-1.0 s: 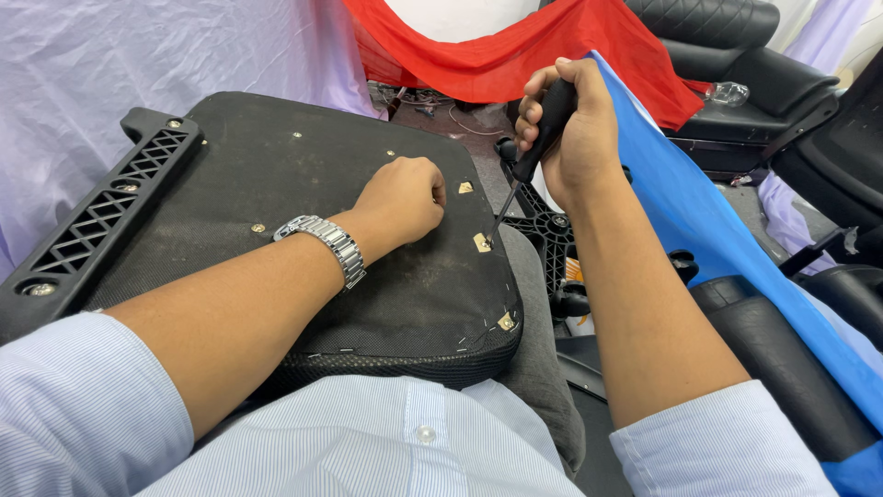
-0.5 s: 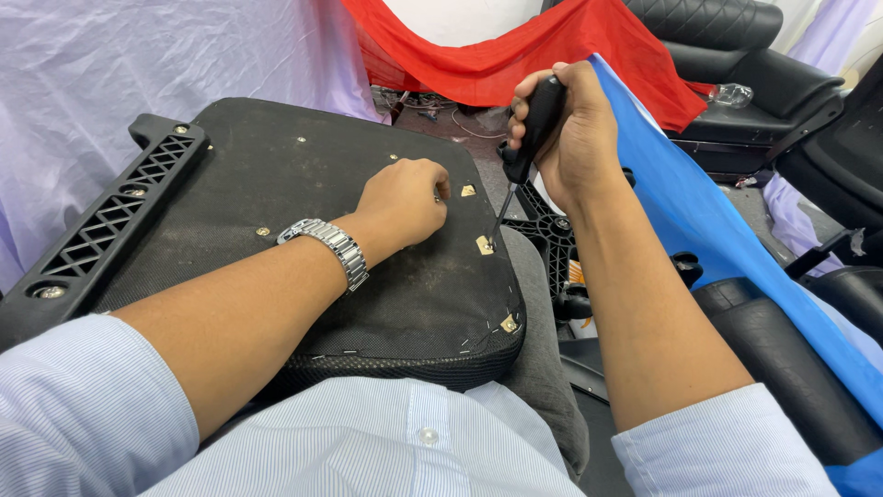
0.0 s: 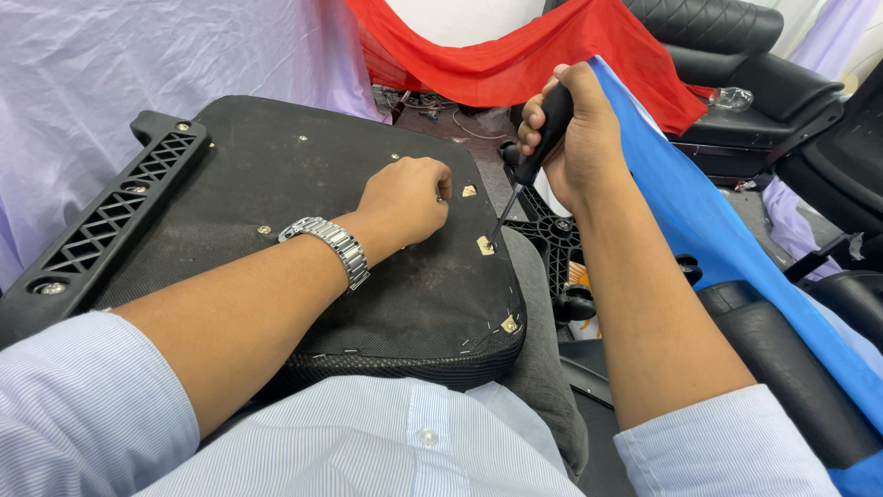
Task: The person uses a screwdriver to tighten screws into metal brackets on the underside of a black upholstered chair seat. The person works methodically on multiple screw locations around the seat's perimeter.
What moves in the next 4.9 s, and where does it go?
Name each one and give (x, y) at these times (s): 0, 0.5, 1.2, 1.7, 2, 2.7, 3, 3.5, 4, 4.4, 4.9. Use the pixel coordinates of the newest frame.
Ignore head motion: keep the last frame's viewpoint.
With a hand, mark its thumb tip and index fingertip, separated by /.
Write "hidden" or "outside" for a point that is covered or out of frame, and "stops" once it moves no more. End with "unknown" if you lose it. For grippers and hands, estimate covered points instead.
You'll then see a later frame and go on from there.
left hand: (435, 203)/(441, 201) (437, 202)/(442, 202) (460, 230)/(475, 239) (461, 235)/(480, 243) (463, 234)/(480, 241) (456, 236)/(482, 243) (461, 237)/(482, 243) (465, 236)/(483, 241) (463, 234)/(481, 241) (464, 229)/(474, 239) (474, 237)/(476, 234)
right hand: (562, 65)/(552, 89) (569, 64)/(547, 91) (563, 65)/(538, 87) (567, 70)/(557, 90) (558, 68)/(547, 87) (563, 58)/(538, 85) (558, 65)/(552, 83) (571, 63)/(544, 90) (559, 60)/(546, 77) (560, 69)/(544, 90) (583, 62)/(552, 100)

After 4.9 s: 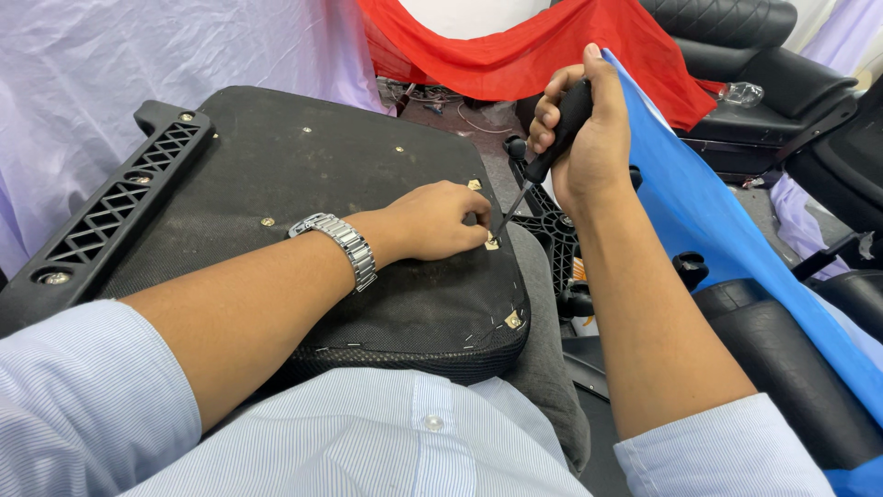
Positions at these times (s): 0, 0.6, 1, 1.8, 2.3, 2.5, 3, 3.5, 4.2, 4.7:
right hand: (595, 57)/(563, 95) (568, 57)/(559, 71) (583, 60)/(548, 83) (591, 72)/(563, 93) (608, 79)/(576, 98) (602, 80)/(588, 99) (573, 53)/(537, 75) (564, 61)/(558, 82) (580, 63)/(557, 93) (590, 61)/(574, 101)

